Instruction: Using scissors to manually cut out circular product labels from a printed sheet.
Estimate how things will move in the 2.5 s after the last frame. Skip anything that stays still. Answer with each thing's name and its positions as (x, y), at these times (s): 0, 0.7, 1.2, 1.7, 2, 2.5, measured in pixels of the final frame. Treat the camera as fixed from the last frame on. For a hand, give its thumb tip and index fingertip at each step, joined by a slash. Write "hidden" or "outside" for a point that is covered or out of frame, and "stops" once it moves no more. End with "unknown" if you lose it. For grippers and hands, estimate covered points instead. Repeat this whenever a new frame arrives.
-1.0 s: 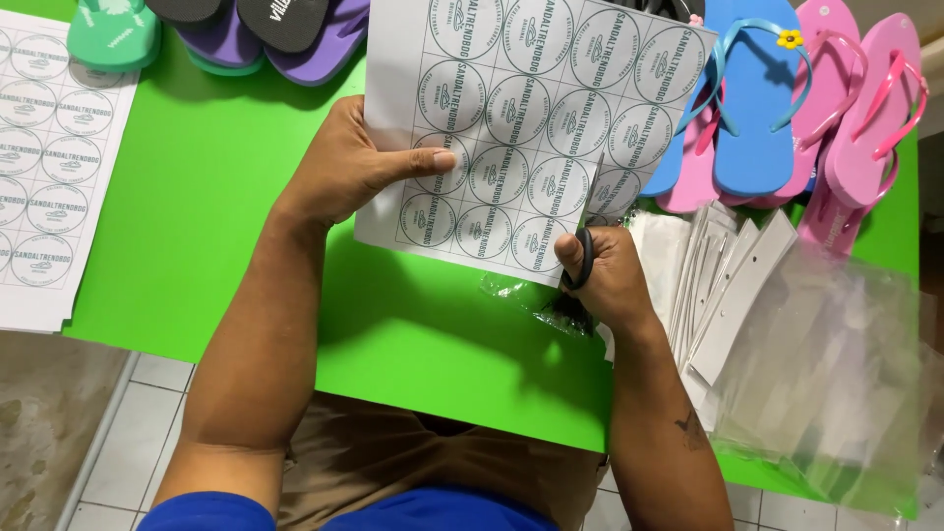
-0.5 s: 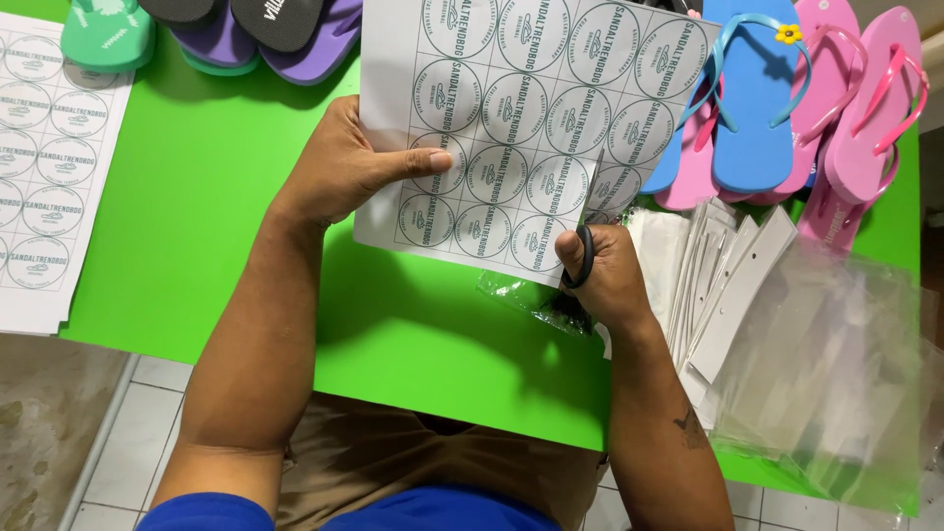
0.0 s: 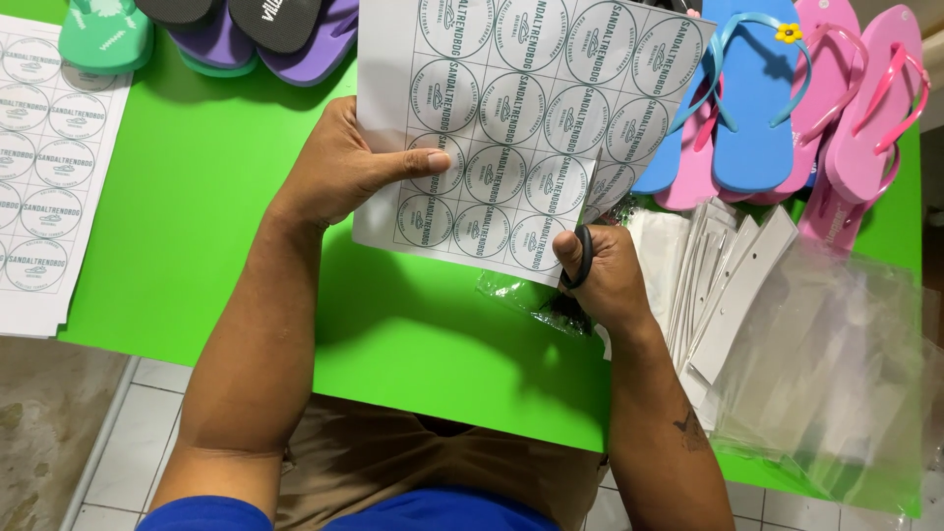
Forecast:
left hand: (448, 166)/(451, 130) (448, 178)/(447, 134) (447, 185)/(451, 140) stops

